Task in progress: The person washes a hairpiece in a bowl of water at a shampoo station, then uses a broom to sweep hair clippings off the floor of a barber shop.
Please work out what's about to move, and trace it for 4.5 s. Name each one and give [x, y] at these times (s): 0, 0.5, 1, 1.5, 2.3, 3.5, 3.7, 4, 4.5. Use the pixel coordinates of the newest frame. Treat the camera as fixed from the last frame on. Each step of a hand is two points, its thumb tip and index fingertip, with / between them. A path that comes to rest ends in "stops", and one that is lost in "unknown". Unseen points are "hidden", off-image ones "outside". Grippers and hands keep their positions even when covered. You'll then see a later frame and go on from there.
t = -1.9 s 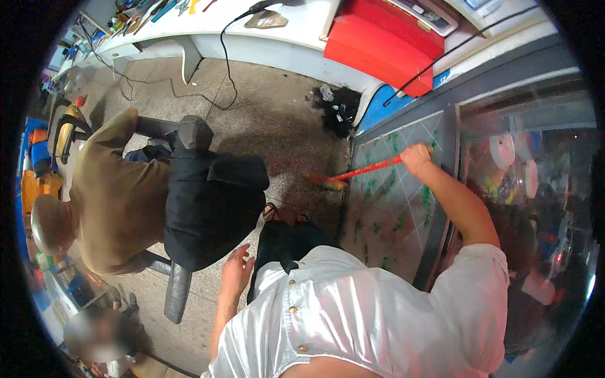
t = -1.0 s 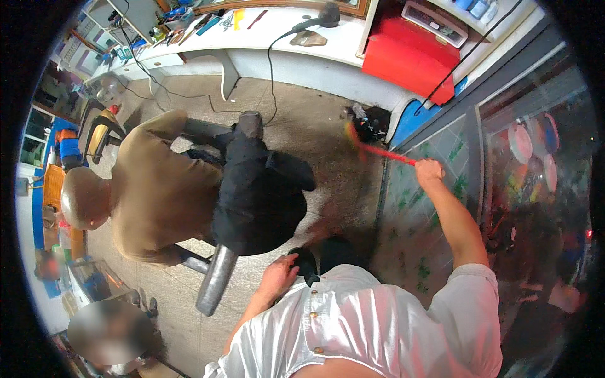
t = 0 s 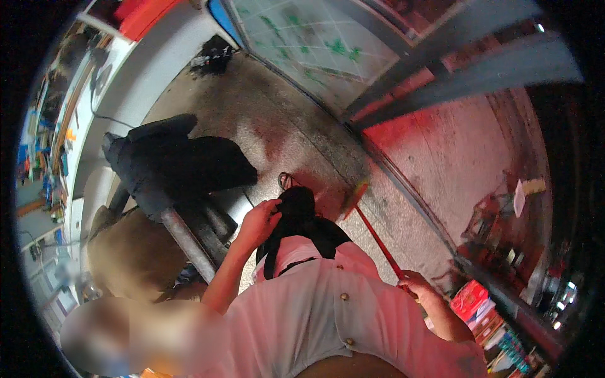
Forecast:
red-handled broom: [380, 242] [392, 239] [259, 79] [215, 42] [207, 6] [235, 37] hidden hidden hidden
left hand: [279, 217]/[279, 204] [299, 238]/[301, 224] [247, 179]/[247, 164] [249, 78]/[236, 62] [221, 8]/[216, 11] [299, 85]/[298, 80] [317, 105]/[315, 100] [352, 141]/[351, 135] [398, 209]/[397, 203]
right hand: [399, 281]/[397, 277] [390, 240]/[392, 241] [269, 87]/[275, 87] [247, 55]/[248, 62] [366, 123]/[367, 128] [311, 207]/[313, 206] [312, 239]/[313, 238] [298, 269]/[299, 268] [288, 271]/[277, 266]

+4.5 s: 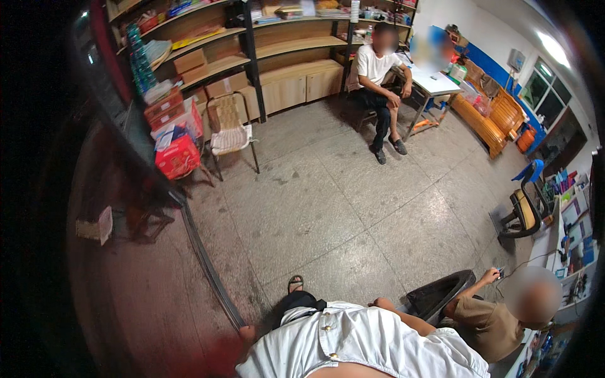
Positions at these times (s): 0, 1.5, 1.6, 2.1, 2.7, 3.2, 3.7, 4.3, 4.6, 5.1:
left hand: [251, 326]/[251, 330] [371, 158]/[367, 161] [384, 144]/[383, 145] [431, 139]/[429, 140] [440, 126]/[439, 128] [478, 130]/[477, 131] [491, 137]/[489, 139] [522, 141]/[522, 142] [531, 141]/[530, 143] [541, 148]/[540, 151]
right hand: [368, 305]/[375, 309] [446, 208]/[445, 210] [456, 197]/[454, 199] [468, 198]/[468, 199] [480, 164]/[478, 166] [496, 171]/[495, 173] [534, 174]/[536, 176] [534, 177]/[536, 179] stops

